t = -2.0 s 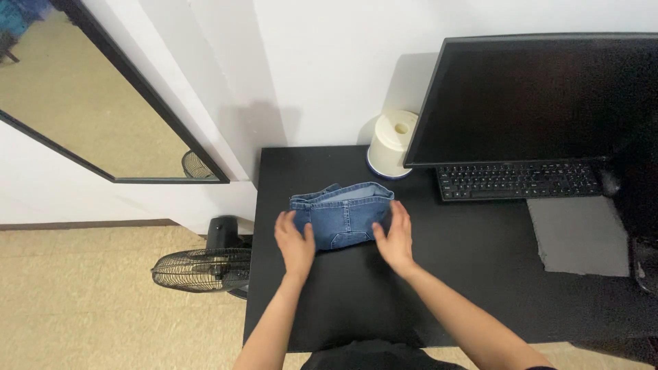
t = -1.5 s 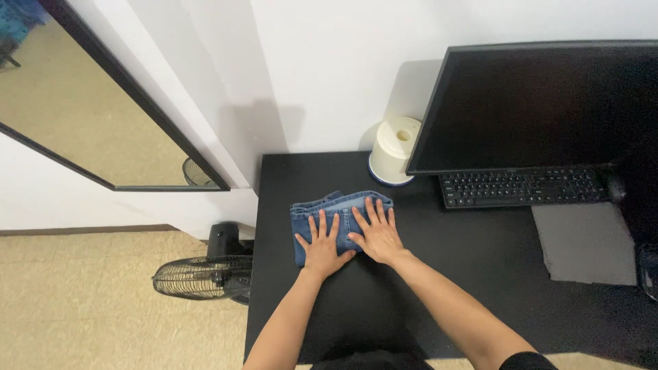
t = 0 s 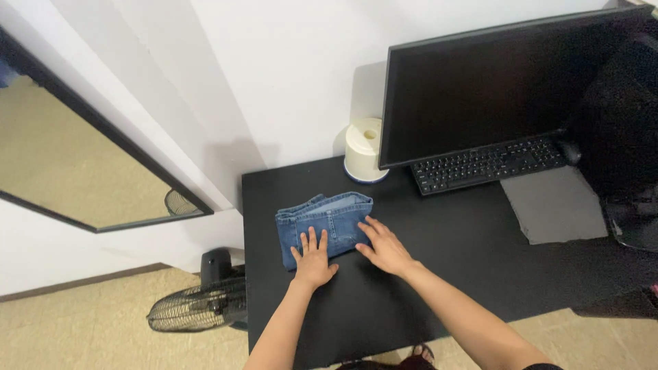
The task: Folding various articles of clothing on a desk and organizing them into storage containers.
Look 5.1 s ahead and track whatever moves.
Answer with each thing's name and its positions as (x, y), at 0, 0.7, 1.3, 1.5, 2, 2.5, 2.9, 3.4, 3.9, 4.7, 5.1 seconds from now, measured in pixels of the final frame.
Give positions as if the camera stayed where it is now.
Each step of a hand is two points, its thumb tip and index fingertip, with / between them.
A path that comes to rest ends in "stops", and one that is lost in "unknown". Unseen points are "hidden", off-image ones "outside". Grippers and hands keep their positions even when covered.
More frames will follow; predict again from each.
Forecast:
left hand: (336, 269)/(322, 230) (436, 310)/(407, 263) (530, 336)/(495, 281) (559, 343)/(528, 285) (615, 364)/(598, 303) outside/(656, 341) outside outside outside outside outside
right hand: (357, 248)/(361, 223) (450, 292)/(447, 266) (548, 322)/(542, 292) (586, 333)/(582, 303) outside outside outside outside outside outside outside

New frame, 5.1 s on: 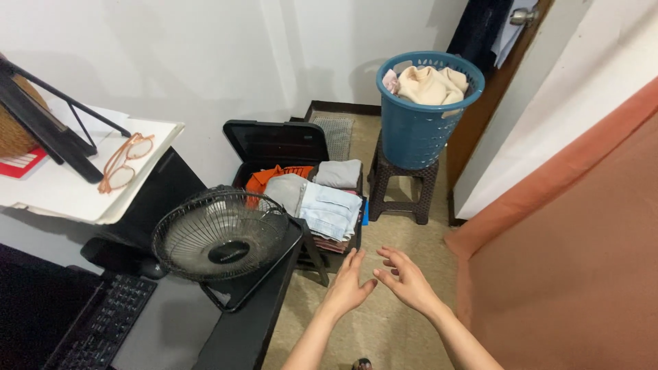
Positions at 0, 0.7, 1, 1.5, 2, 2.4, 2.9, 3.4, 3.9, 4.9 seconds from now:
left hand: (375, 282)/(360, 248) (389, 240)/(371, 207) (406, 224)/(388, 194) (431, 209)/(415, 186) (434, 202)/(416, 180) (425, 190)/(411, 168) (408, 175)/(398, 157) (401, 166)/(391, 149) (403, 148)/(391, 132) (408, 112)/(398, 89)
right hand: (376, 271)/(378, 250) (391, 230)/(392, 215) (409, 212)/(409, 198) (436, 197)/(432, 183) (445, 184)/(440, 169) (440, 176)/(436, 164) (430, 162)/(428, 153) (419, 157)/(417, 148) (419, 136)/(415, 128) (406, 110)/(416, 78)

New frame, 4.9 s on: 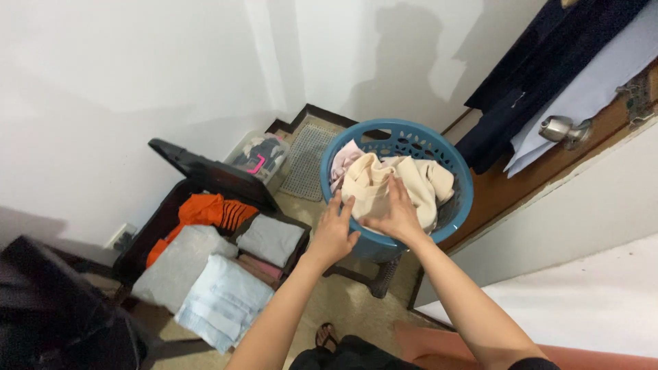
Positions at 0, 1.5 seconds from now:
cream knit garment: (393, 188) (441, 135)
left hand: (357, 234)/(351, 197) (360, 234)/(358, 213)
right hand: (361, 222)/(392, 175) (443, 114)/(461, 97)

